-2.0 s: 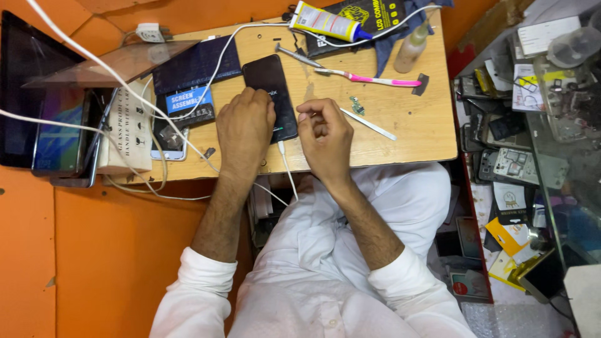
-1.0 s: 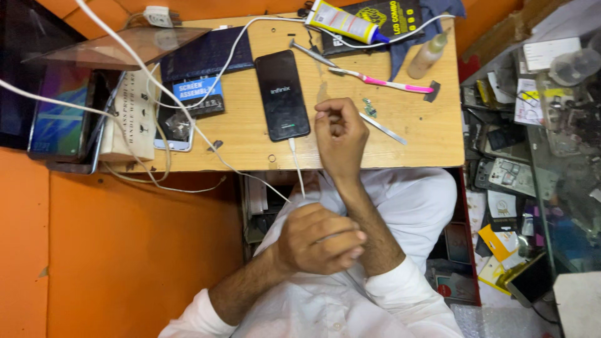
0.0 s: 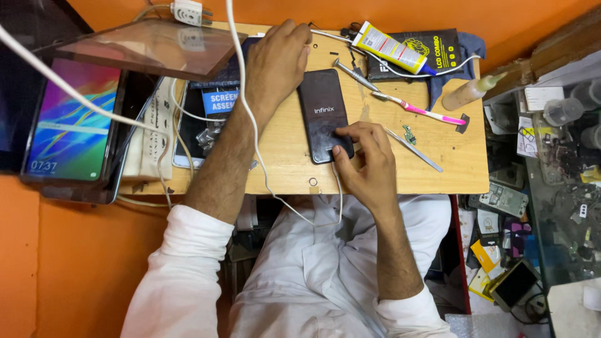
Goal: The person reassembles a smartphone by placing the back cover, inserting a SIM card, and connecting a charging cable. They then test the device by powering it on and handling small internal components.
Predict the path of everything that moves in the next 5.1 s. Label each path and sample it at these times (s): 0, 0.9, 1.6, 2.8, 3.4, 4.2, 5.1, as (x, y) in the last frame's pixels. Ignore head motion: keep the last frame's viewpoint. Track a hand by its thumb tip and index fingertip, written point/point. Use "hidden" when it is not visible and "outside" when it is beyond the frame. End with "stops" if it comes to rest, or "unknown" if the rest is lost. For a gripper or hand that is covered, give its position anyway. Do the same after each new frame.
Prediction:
left hand: (309, 45)/(305, 37) (303, 48)/(303, 38) (321, 50)/(315, 47) (314, 38)/(312, 36) (309, 24)/(316, 22) (312, 32)/(313, 19) (317, 38)/(320, 26)
right hand: (339, 147)/(343, 132) (357, 68)/(363, 64) (437, 21)/(408, 34) (441, 33)/(395, 50) (429, 36)/(390, 58) (429, 40)/(394, 60) (419, 138)/(425, 133)

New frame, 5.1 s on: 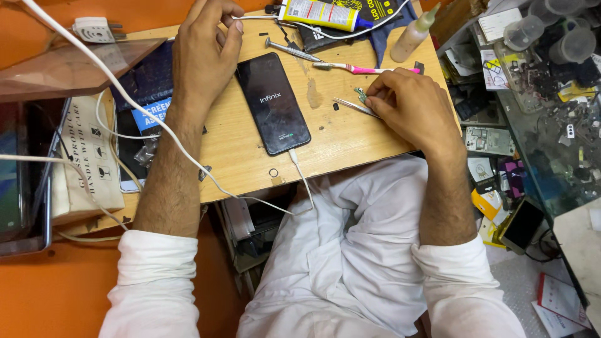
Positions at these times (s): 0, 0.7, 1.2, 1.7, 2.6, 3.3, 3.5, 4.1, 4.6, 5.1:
small green circuit board: (361, 95) (367, 87) (377, 76) (376, 69) (374, 61) (361, 92) (359, 93) (352, 66) (355, 55) (355, 55)
left hand: (235, 27)/(234, 13) (232, 25)/(232, 12) (234, 24)/(234, 13) (240, 22)/(238, 13) (243, 21)/(245, 9) (252, 23)/(255, 11) (252, 23)/(254, 11) (248, 21)/(251, 9) (243, 20)/(245, 7) (239, 21)/(239, 7)
right hand: (370, 103)/(375, 95) (371, 92)/(379, 85) (382, 85)/(385, 72) (381, 80)/(386, 69) (386, 68)/(399, 56) (376, 92)/(400, 77) (374, 92)/(401, 77) (379, 75)/(386, 67) (346, 102)/(342, 94) (351, 87)/(353, 78)

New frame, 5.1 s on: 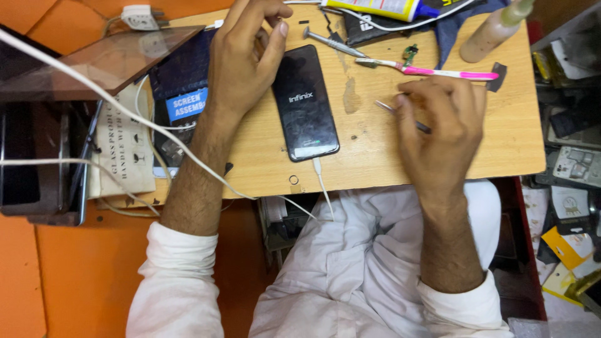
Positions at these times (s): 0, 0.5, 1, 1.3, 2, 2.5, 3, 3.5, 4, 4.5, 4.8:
metal tweezers: (413, 122) (413, 122) (413, 122) (413, 122) (413, 122) (398, 131) (383, 116) (391, 119) (379, 108) (398, 103) (436, 99)
left hand: (281, 27)/(282, 14) (275, 26)/(269, 21) (266, 6)/(261, 14) (265, 15)/(261, 9) (248, 17)/(244, 22) (264, 30)/(263, 22) (279, 38)/(284, 27) (285, 20)/(280, 17) (282, 24)/(281, 20) (281, 20)/(278, 16) (287, 15)/(285, 11)
right hand: (397, 100)/(399, 91) (416, 115)/(412, 95) (378, 124)/(373, 120) (365, 131)/(365, 130) (361, 144)/(360, 136) (403, 132)/(402, 119) (393, 126)/(393, 119) (395, 125)/(397, 117) (396, 118)/(389, 109) (402, 108)/(406, 103) (432, 99)/(439, 83)

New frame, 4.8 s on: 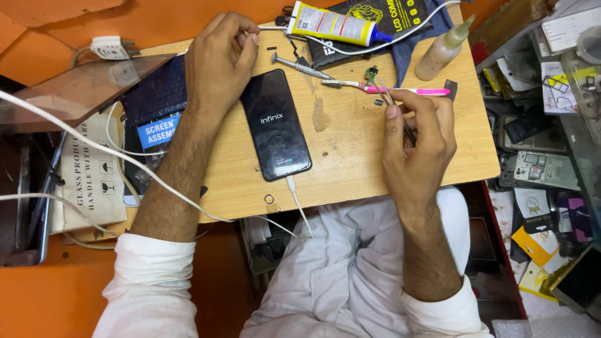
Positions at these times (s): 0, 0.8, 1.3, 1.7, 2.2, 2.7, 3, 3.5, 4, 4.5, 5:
metal tweezers: (394, 108) (399, 109) (359, 123) (338, 117) (341, 120) (323, 117) (340, 121) stops
silver precision screwdriver: (301, 68) (301, 68) (301, 68) (301, 68) (301, 68) (301, 68) (301, 68) (281, 58) (293, 62) (316, 5) (332, 5)
left hand: (254, 37)/(251, 34) (251, 38)/(254, 33) (247, 45)/(244, 43) (251, 48)/(246, 43) (251, 48)/(242, 42) (249, 48)/(242, 44) (250, 52)/(246, 51) (254, 49)/(250, 45) stops
right hand: (392, 108)/(396, 94) (397, 112)/(400, 101) (363, 131)/(361, 121) (360, 132)/(353, 124) (354, 132)/(349, 125) (321, 138)/(318, 132) (303, 99)/(298, 85) (272, 53)/(274, 47) (291, 69)/(301, 57) (311, 17)/(305, 13) outside/(359, 28)

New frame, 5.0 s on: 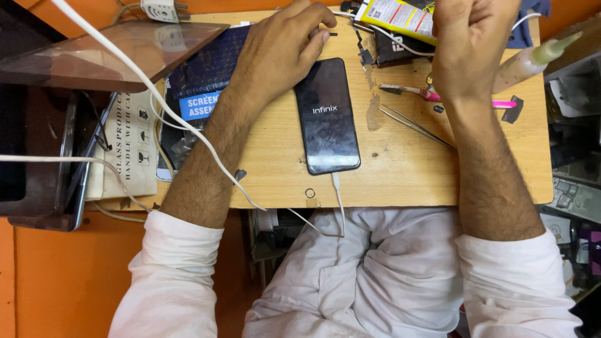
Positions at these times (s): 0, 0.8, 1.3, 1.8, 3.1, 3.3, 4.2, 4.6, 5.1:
silver precision screwdriver: outside (454, 5) (441, 3) hidden outside outside outside outside outside
left hand: (326, 35)/(326, 25) (326, 35)/(324, 26) (325, 34)/(323, 24) (323, 27)/(321, 12) (325, 37)/(323, 26) (326, 39)/(324, 27) (322, 36)/(320, 24) (324, 36)/(322, 25) (331, 40)/(326, 28)
right hand: outside/(452, 29) outside/(445, 33) (409, 8)/(445, 42) (411, 7)/(426, 35) (403, 12)/(435, 33) outside/(434, 38) (388, 8)/(435, 21) (398, 3)/(435, 30) (388, 13)/(435, 14)

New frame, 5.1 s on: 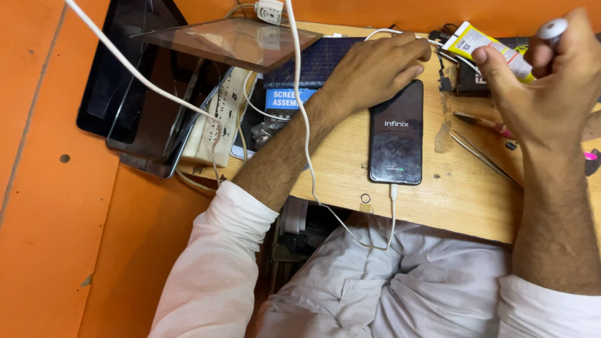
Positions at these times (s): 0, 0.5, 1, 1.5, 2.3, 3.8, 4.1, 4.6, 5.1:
silver precision screwdriver: (551, 32) (537, 36) (551, 40) (536, 46) (510, 56) (518, 56) (515, 54) (518, 52) (526, 51)
left hand: (423, 70)/(420, 58) (421, 69)/(420, 56) (423, 71)/(421, 59) (424, 70)/(422, 57) (417, 76)/(417, 62) (407, 68)/(420, 60) (399, 73)/(422, 66) (406, 69)/(412, 64) (407, 69)/(401, 65)
right hand: (492, 54)/(537, 63) (499, 51)/(526, 61) (504, 61)/(530, 74) (503, 73)/(524, 79) (481, 59)/(516, 74) (484, 63)/(516, 82) (490, 57)/(517, 82) (487, 54)/(516, 82) (505, 51)/(528, 83)

